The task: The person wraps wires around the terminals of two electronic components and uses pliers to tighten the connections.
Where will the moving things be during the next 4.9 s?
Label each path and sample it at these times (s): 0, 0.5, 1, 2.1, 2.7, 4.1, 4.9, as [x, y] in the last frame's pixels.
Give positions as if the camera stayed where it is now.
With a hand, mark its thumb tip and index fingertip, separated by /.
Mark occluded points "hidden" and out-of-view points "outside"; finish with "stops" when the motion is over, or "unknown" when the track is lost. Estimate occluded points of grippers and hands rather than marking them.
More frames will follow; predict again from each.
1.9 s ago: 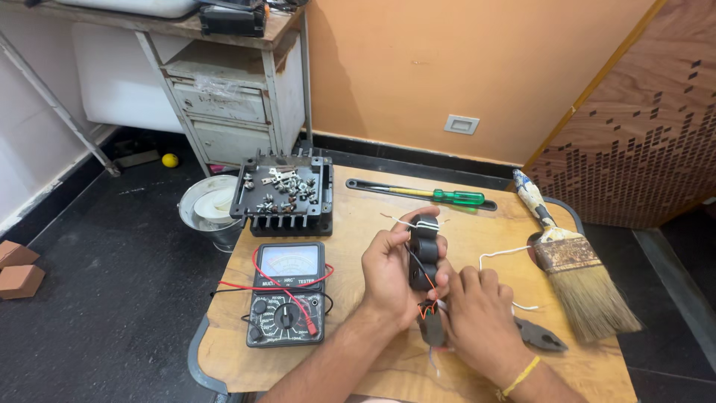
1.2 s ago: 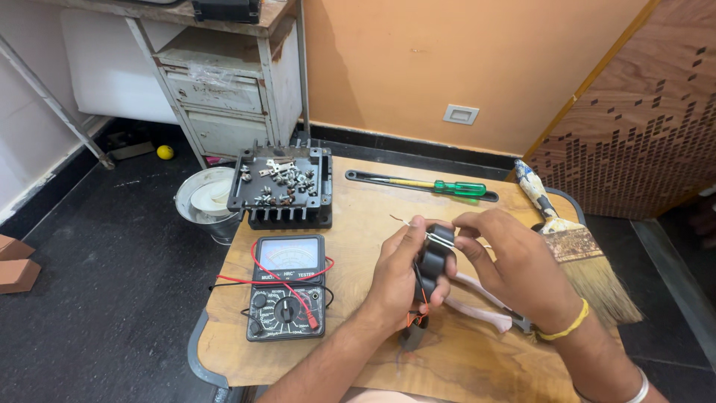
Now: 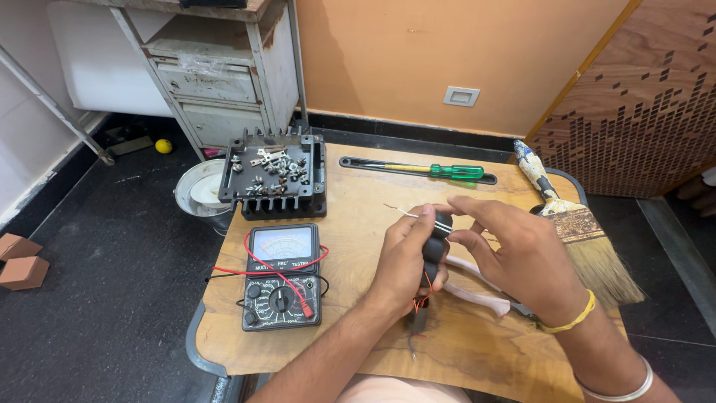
black three-ring component with white winding: [436, 241] [440, 243] [427, 241] [430, 227] [429, 224] [463, 250] [451, 230]
dark grey cylindrical module with thin leads: [417, 319] [416, 319] [421, 318] [429, 306] [408, 297] [382, 303] [409, 292]
left hand: [424, 207]/[452, 219] [432, 207]/[450, 226] [406, 194]/[443, 218] [411, 188]/[440, 197] [418, 182]/[447, 199] [474, 271]/[458, 278] [450, 251]/[444, 230]
right hand: [453, 238]/[456, 205] [458, 231]/[456, 225] [458, 222]/[458, 205] [492, 202]/[477, 213] [531, 185]/[450, 211] [559, 156]/[486, 208] [482, 158]/[461, 214]

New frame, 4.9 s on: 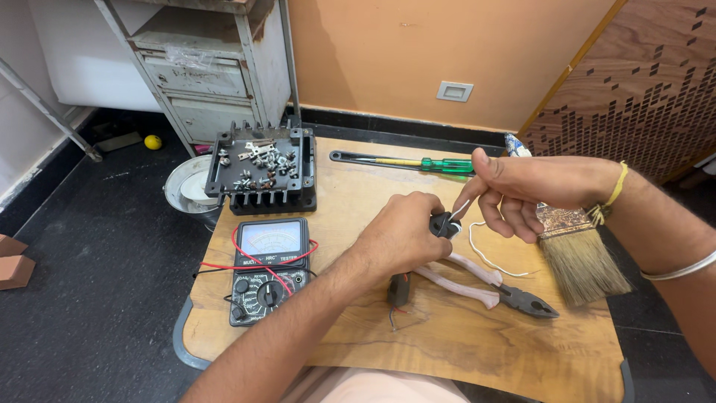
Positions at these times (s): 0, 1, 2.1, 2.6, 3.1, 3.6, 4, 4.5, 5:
black three-ring component with white winding: [442, 226] [441, 221] [441, 212] [440, 214] [457, 210] [460, 217] [458, 217] [436, 206] [435, 206]
dark grey cylindrical module with thin leads: [399, 289] [399, 288] [405, 271] [413, 288] [412, 270] [413, 258] [401, 249] [356, 219] [356, 219]
left hand: [441, 247]/[435, 226] [443, 241]/[436, 222] [443, 229]/[446, 207] [440, 221]/[437, 210] [424, 210]/[418, 212] [415, 212]/[399, 200] [406, 264]/[394, 248] [375, 226]/[378, 185] [411, 230]/[421, 218]
right hand: [472, 152]/[453, 210] [466, 138]/[451, 201] [510, 103]/[480, 165] [453, 219]/[447, 193] [454, 207]/[457, 174] [460, 195]/[448, 190] [457, 197]/[439, 190] [435, 190]/[432, 177] [517, 251]/[517, 242]

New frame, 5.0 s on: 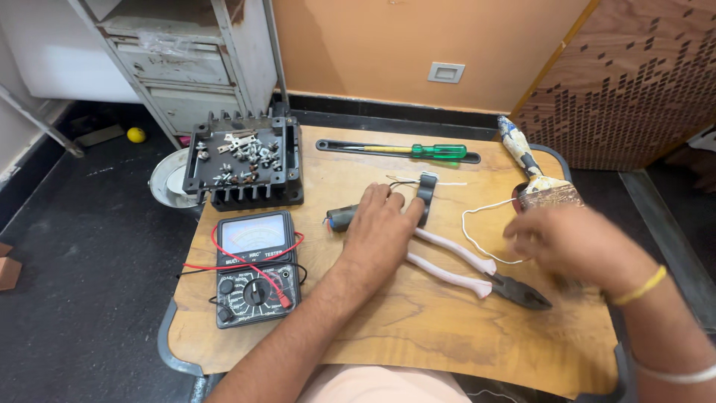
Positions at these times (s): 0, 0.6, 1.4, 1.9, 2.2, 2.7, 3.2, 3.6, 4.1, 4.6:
white wire piece: [469, 236] [460, 239] [410, 262] [405, 266] [394, 258] [386, 248] [403, 243] [433, 234] stops
white wire piece: [490, 393] [490, 393] [490, 393] [490, 393] [519, 402] [680, 265] [550, 139] [508, 116] stops
left hand: [400, 223]/[411, 210] [461, 239]/[440, 223] [423, 219]/[427, 222] [419, 224]/[422, 227] [407, 213]/[411, 213] [393, 196]/[392, 194] [408, 200]/[412, 201] [424, 206]/[427, 203] [434, 224]/[441, 219] [438, 229]/[450, 226]
right hand: [509, 241]/[510, 232] [518, 267]/[512, 257] outside outside/[537, 395] [556, 383]/[549, 371] [645, 233]/[640, 221] [516, 224]/[514, 204] [477, 249]/[464, 242] [507, 199]/[486, 205] [509, 179]/[495, 180]

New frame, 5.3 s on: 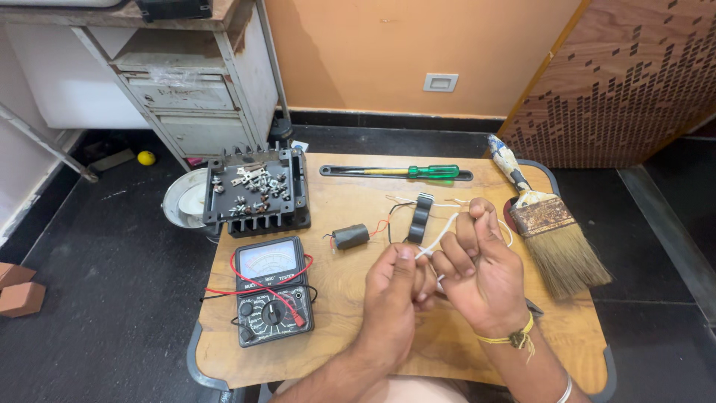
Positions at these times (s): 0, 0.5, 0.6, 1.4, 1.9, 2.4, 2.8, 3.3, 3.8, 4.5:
white wire piece: [425, 260] [408, 253] [410, 255] [414, 271] [421, 274] [422, 279] [421, 272] [432, 261] [461, 267] [464, 225]
left hand: [404, 249]/[422, 269] [381, 224]/[397, 241] [385, 227]/[402, 246] [386, 249]/[397, 267] [393, 247]/[404, 265] [392, 247]/[402, 268] [399, 260]/[420, 256] [411, 260]/[430, 263] [439, 267]/[425, 239] [428, 240]/[404, 234]
right hand: [488, 216]/[475, 215] [505, 196]/[495, 203] [504, 192]/[495, 203] [551, 186]/[544, 193] [470, 215]/[456, 219] [469, 210]/[454, 214] [486, 205]/[468, 202] [502, 201]/[465, 194] [483, 249]/[470, 241] [474, 211]/[475, 209]

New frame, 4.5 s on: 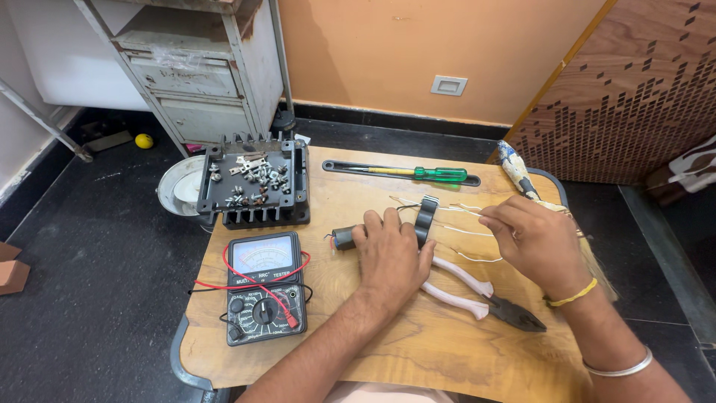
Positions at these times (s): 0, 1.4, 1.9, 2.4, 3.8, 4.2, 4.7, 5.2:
dark grey cylindrical module with thin leads: [345, 237] [347, 229] [345, 228] [344, 227] [348, 221] stops
white wire piece: [472, 233] [442, 234] [440, 224] [453, 208] [448, 210] [446, 211] [447, 215] [440, 208]
left hand: [432, 246]/[406, 237] [427, 239]/[412, 226] [424, 241]/[410, 226] [425, 240]/[407, 231] [430, 236]/[415, 215] [431, 234]/[409, 219] [426, 233]/[412, 216] [420, 232]/[414, 216]
right hand: [484, 219]/[485, 217] [445, 209]/[442, 209] [443, 202]/[438, 202] [445, 223]/[447, 219] [440, 231]/[415, 177] [436, 234]/[415, 201] [429, 239]/[414, 197] [423, 234]/[417, 207]

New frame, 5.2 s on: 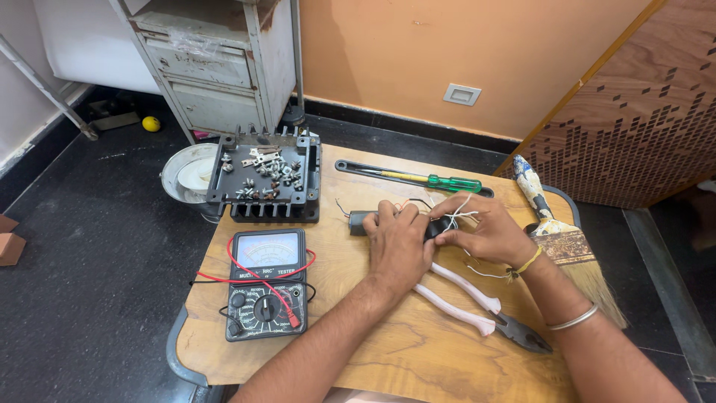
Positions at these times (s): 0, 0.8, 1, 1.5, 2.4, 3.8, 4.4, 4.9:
dark grey cylindrical module with thin leads: [358, 223] [357, 222] [357, 223] [353, 223] [373, 204] [369, 202] [367, 207] [370, 209]
white wire piece: [456, 219] [448, 224] [447, 221] [432, 216] [438, 217] [440, 232] stops
left hand: [433, 241]/[428, 225] [428, 239]/[428, 222] [433, 240]/[427, 224] [436, 238]/[422, 219] [429, 245]/[447, 235] [446, 233]/[433, 209] [446, 237]/[432, 215] [445, 235]/[433, 216]
right hand: [437, 244]/[433, 216] [435, 227]/[433, 220] [438, 226]/[434, 220] [431, 209]/[428, 216] [439, 201]/[435, 205] stops

